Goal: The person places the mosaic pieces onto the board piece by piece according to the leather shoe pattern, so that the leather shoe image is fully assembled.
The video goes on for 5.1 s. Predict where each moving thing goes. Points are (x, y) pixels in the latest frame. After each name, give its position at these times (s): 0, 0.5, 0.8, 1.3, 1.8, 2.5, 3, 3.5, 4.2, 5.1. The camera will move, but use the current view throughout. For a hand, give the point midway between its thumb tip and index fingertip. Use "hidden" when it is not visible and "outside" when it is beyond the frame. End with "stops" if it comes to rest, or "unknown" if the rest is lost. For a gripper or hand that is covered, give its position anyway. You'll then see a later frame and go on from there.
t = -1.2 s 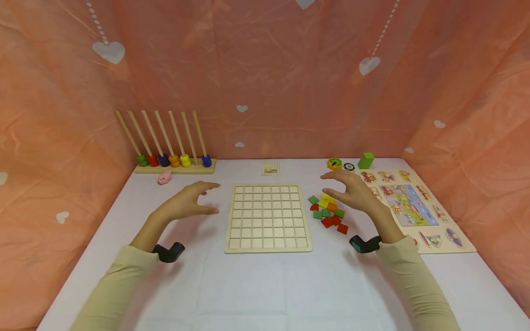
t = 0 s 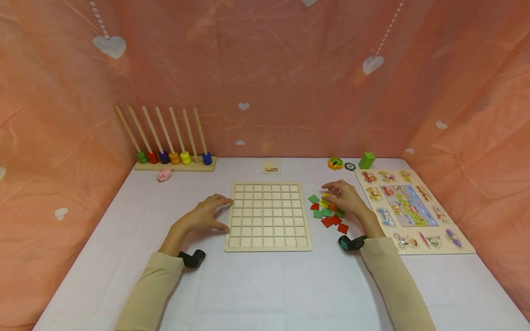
yellow trapezoid tile: (326, 196) (326, 196) (327, 195) (326, 196) (313, 190) (258, 202) (248, 209) stops
right hand: (319, 193) (322, 194) (323, 194) (322, 195) (308, 192) (254, 201) (244, 208) (242, 210) (243, 214) (303, 196)

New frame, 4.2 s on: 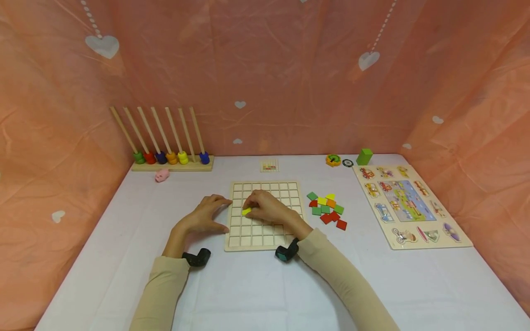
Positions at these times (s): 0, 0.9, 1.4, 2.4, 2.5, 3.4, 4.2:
yellow trapezoid tile: (330, 197) (330, 197) (330, 197) (324, 192) (316, 192) (267, 209) (267, 210)
right hand: (241, 212) (301, 194) (328, 196) (317, 192) (310, 193) (263, 206) (264, 207)

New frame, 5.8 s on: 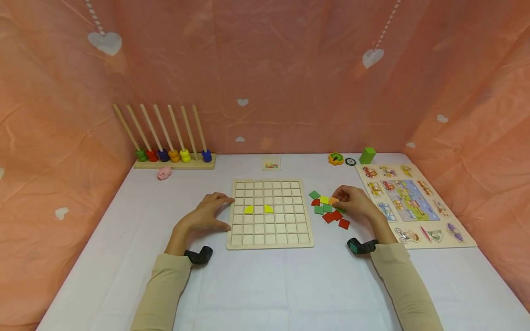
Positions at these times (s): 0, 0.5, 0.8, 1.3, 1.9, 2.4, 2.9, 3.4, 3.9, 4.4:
orange square tile: (334, 200) (312, 193) (283, 199) (250, 215) stops
yellow square tile: (325, 200) (325, 200) (325, 200) (325, 200) (325, 200) (325, 200) (324, 199) (324, 199) (324, 198) (315, 194)
right hand: (330, 201) (308, 193) (280, 197) (247, 212) (244, 216) (246, 213) (284, 195) (314, 194) (320, 199) (312, 193)

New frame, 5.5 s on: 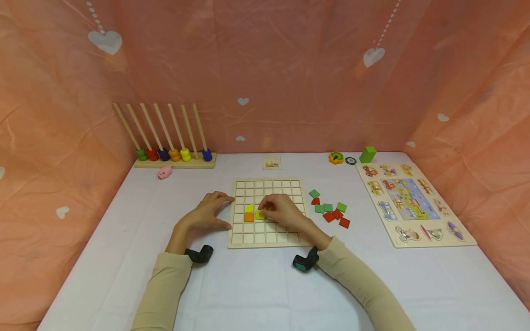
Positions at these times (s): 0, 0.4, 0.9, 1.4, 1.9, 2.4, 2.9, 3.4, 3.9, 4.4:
green square tile: (314, 193) (314, 193) (314, 193) (314, 193) (314, 193) (313, 194) (297, 192) (259, 216) (248, 227) (247, 227)
right hand: (257, 213) (255, 217) (267, 206) (303, 192) (312, 192) (309, 194) (293, 193) (256, 217) (245, 231) (246, 230)

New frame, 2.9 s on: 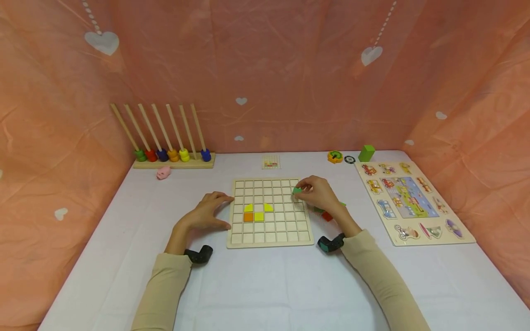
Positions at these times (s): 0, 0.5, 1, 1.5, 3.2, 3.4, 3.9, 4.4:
green square tile: (296, 191) (259, 216) (247, 227) stops
red square tile: (327, 216) (327, 216) (327, 216) (327, 216) (327, 216) (327, 216) (328, 215) (317, 209)
right hand: (292, 193) (255, 216) (244, 231) (245, 230) (316, 200) (320, 208) (324, 216) (314, 211)

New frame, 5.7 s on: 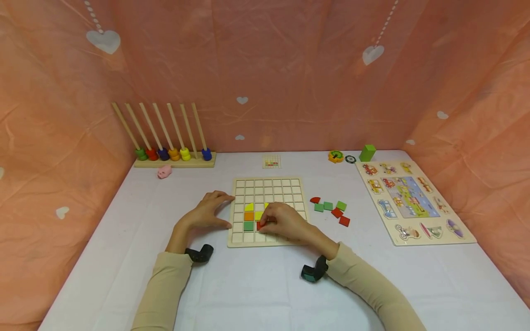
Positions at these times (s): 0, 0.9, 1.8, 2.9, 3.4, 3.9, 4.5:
red square tile: (337, 212) (337, 212) (337, 212) (315, 210) (278, 222) (270, 226) (270, 225)
right hand: (257, 229) (264, 220) (333, 213) (311, 213) (275, 223) (268, 229) (271, 221)

